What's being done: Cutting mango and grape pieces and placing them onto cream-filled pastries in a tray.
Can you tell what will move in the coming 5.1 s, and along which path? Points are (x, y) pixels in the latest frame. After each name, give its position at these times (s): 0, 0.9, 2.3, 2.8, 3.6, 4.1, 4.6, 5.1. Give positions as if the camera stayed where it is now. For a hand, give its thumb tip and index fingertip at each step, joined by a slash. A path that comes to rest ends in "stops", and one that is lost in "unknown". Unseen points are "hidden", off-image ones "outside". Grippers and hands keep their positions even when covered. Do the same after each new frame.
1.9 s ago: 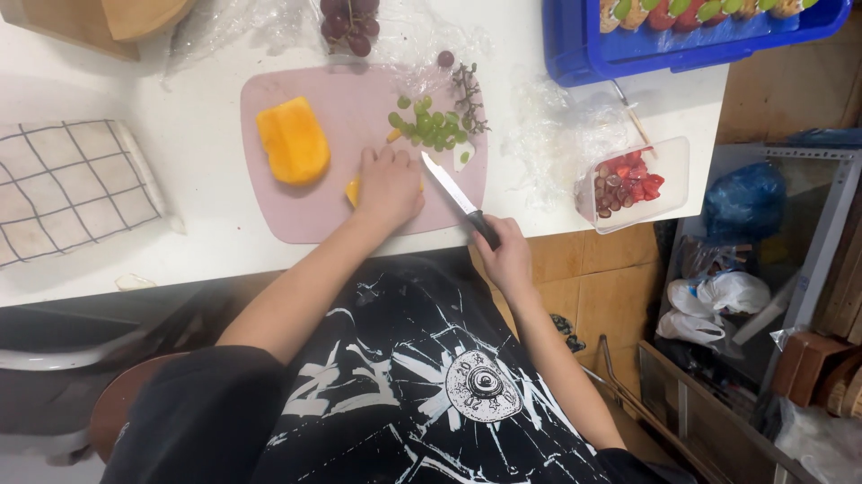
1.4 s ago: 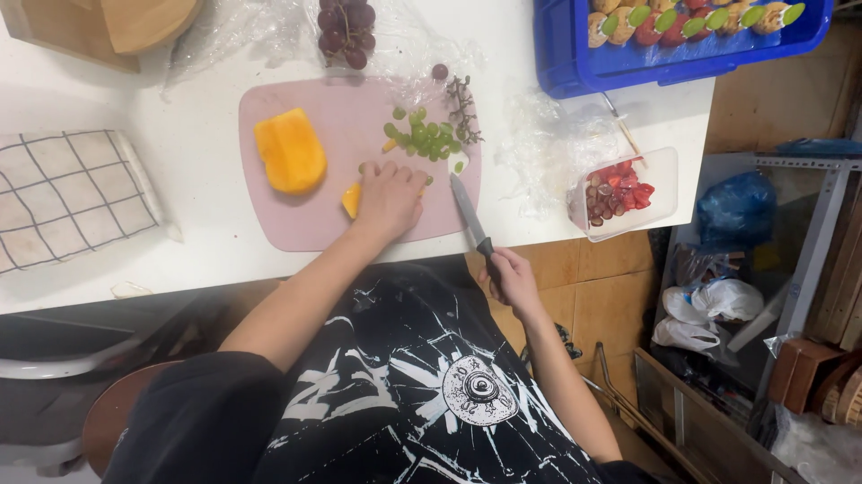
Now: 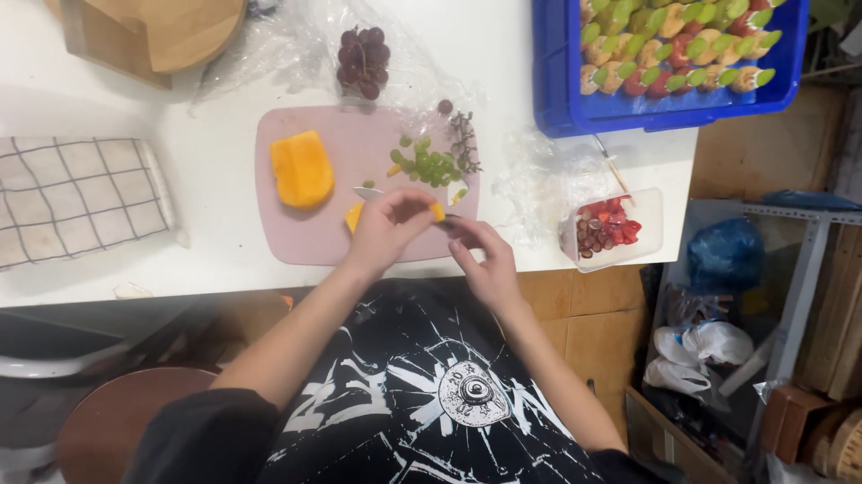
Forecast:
small mango chunk: (438, 211) (555, 190) hidden outside stops
left hand: (430, 217)/(432, 205) (547, 197)/(552, 183) (562, 131)/(566, 127) (562, 125)/(566, 120) stops
right hand: (453, 244)/(455, 220) (554, 199)/(551, 188) outside outside outside outside outside outside

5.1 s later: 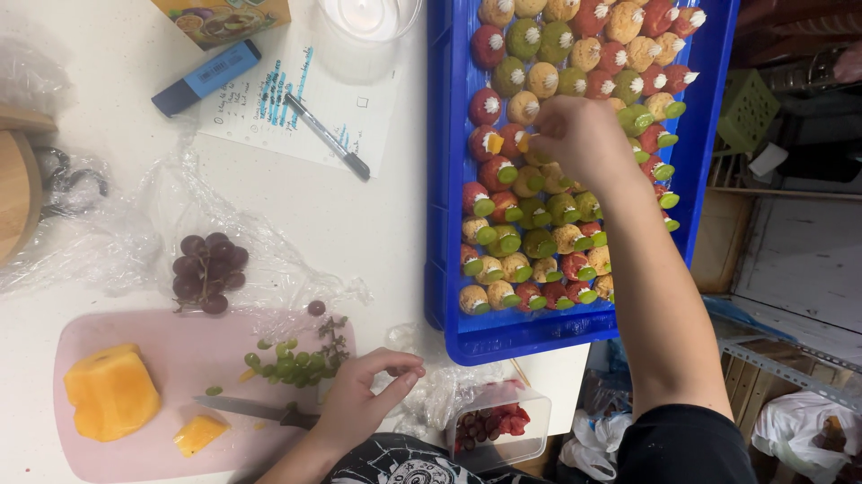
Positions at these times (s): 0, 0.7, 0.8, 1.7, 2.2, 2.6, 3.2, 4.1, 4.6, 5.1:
small mango chunk: (524, 142) (558, 167) (556, 165) (543, 152) (536, 145) hidden hidden hidden (519, 133) (519, 132)
left hand: (412, 378)/(420, 363) (413, 412)/(419, 395) (412, 414)/(418, 397) (416, 410)/(422, 393) (416, 408)/(422, 391) (416, 407)/(422, 390) (415, 405)/(421, 386) (397, 433)/(404, 414) (387, 420)/(394, 401) (386, 409)/(394, 391)
right hand: (535, 145)/(544, 124) (556, 176)/(572, 169) (544, 159)/(559, 154) (538, 155)/(554, 156) (536, 157)/(540, 136) (537, 144)/(543, 135) (531, 138)/(538, 132) (541, 194)/(550, 182) (513, 147)/(534, 130) (518, 146)/(535, 127)

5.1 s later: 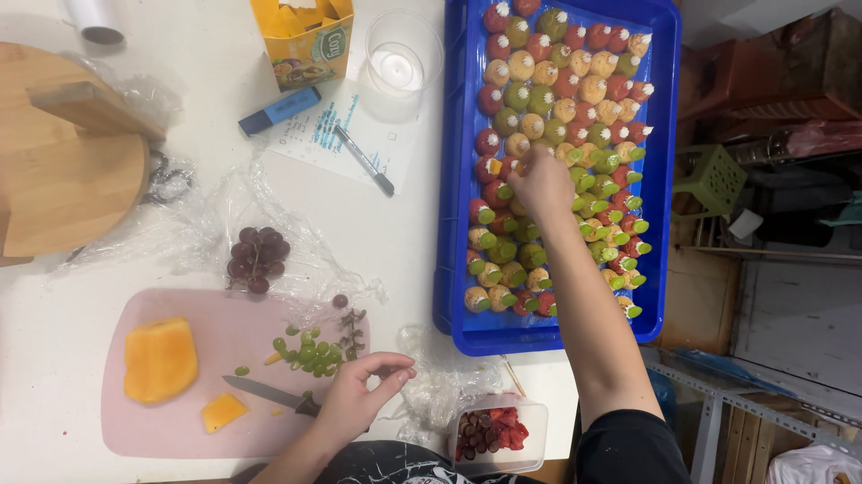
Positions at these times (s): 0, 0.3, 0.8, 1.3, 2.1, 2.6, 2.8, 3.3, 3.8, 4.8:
right hand: (514, 175)/(526, 162) (512, 174)/(526, 162) (510, 173)/(532, 162) (509, 174)/(527, 163) (513, 173)/(535, 162) (518, 166)/(540, 154) (523, 162)/(541, 153) (510, 177)/(530, 166) (509, 181)/(530, 166) (517, 167)/(539, 155)

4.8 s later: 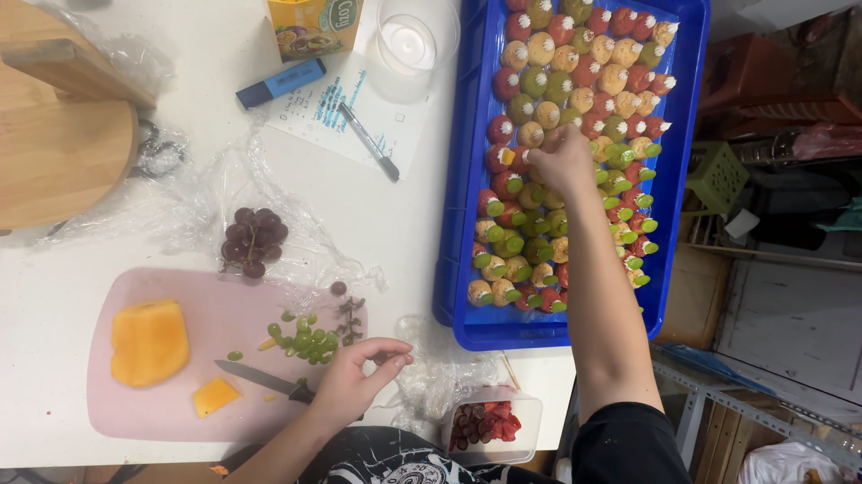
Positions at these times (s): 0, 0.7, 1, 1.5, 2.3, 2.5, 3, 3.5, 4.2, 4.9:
black-handled knife: (269, 382) (269, 382) (269, 382) (269, 382) (269, 382) (269, 382) (327, 343) (343, 372) stops
small mango slice: (214, 395) (214, 395) (214, 395) (214, 395) (214, 395) (214, 395) (251, 367) (261, 355) stops
left hand: (400, 363)/(409, 350) (401, 363)/(409, 350) (395, 363)/(402, 348) (240, 386)/(242, 366) (276, 411)/(282, 387) (269, 407)/(275, 385) (251, 375)/(245, 347) (260, 366)/(254, 339) (233, 380)/(229, 375) (173, 375)/(160, 372)
right hand: (530, 155)/(554, 144) (543, 153)/(558, 140) (561, 164)/(572, 160) (370, 378)/(364, 371) outside outside (362, 375)/(370, 354) (346, 397)/(356, 401) (339, 405)/(348, 408) (340, 409)/(347, 415)

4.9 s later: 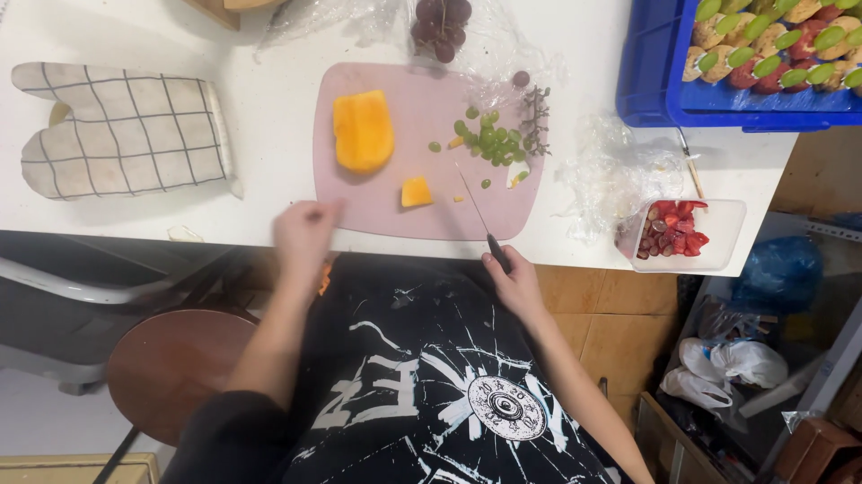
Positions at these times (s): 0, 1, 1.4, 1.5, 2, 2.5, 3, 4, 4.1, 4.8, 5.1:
black-handled knife: (485, 225) (475, 231) (477, 229) (475, 233) (455, 232) (448, 234) (441, 227) (442, 232) (442, 232) (466, 244) (454, 239)
small mango slice: (416, 192) (412, 212) (423, 213) (424, 212) (425, 201) (423, 199) (417, 199) stops
left hand: (337, 210)/(325, 207) (415, 217)/(412, 201) (418, 234)/(411, 223) (418, 235)/(411, 219) (422, 213)/(411, 201) (419, 212)/(414, 201) (417, 209)/(411, 197) (406, 209)/(400, 201) stops
right hand: (486, 257)/(490, 264) (476, 260)/(475, 252) (479, 259)/(477, 260) (479, 260)/(478, 272) (470, 254)/(466, 269) (463, 254)/(462, 266) (460, 252)/(465, 259) (461, 255)/(465, 261) (460, 254)/(466, 262) (484, 269)/(490, 277) (474, 261)/(478, 270)

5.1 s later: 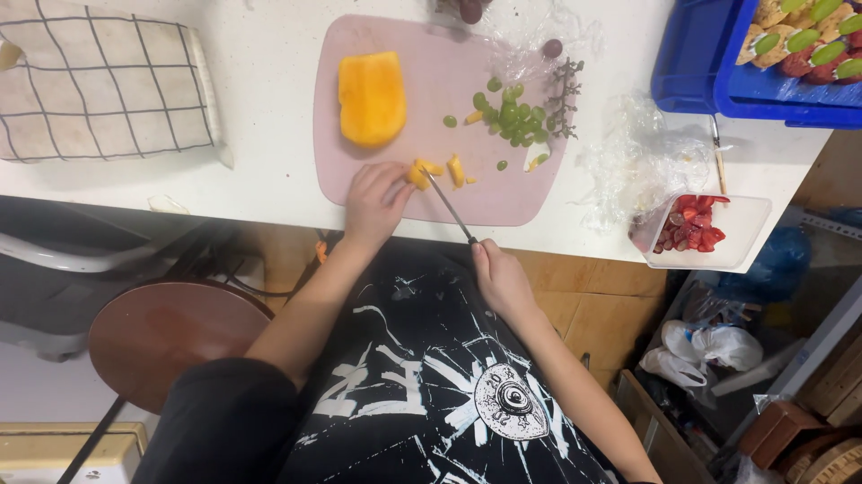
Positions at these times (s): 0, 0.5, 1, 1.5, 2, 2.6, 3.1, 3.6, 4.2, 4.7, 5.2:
black-handled knife: (458, 221) (486, 217) (493, 216) (475, 209) (494, 209) (473, 210) (483, 228) (501, 237) (491, 217) (498, 225) (526, 232)
thin mango strip: (455, 169) (455, 169) (458, 166) (458, 166) (447, 166) (440, 169) (436, 166) hidden hidden hidden hidden
tiny mango cube: hidden hidden hidden hidden hidden hidden (460, 166) (451, 170) (441, 175) (454, 180) (489, 158)
left hand: (411, 186)/(404, 169) (424, 185)/(412, 165) (453, 175)/(451, 162) (453, 173)/(447, 166) (449, 175)/(443, 164) (445, 173)/(442, 163) (442, 171)/(444, 155) (454, 177)/(457, 170) (438, 179)/(442, 168) (447, 190)/(458, 168) (491, 180)/(502, 156)
right hand: (478, 246)/(480, 255) (501, 244)/(495, 261) (506, 245)/(496, 264) (488, 239)/(486, 247) (502, 241)/(497, 251) (484, 240)/(487, 247) (496, 257)/(500, 259) (513, 266)/(520, 263) (509, 246)/(517, 233) (512, 255)/(522, 241) (545, 266)/(554, 249)

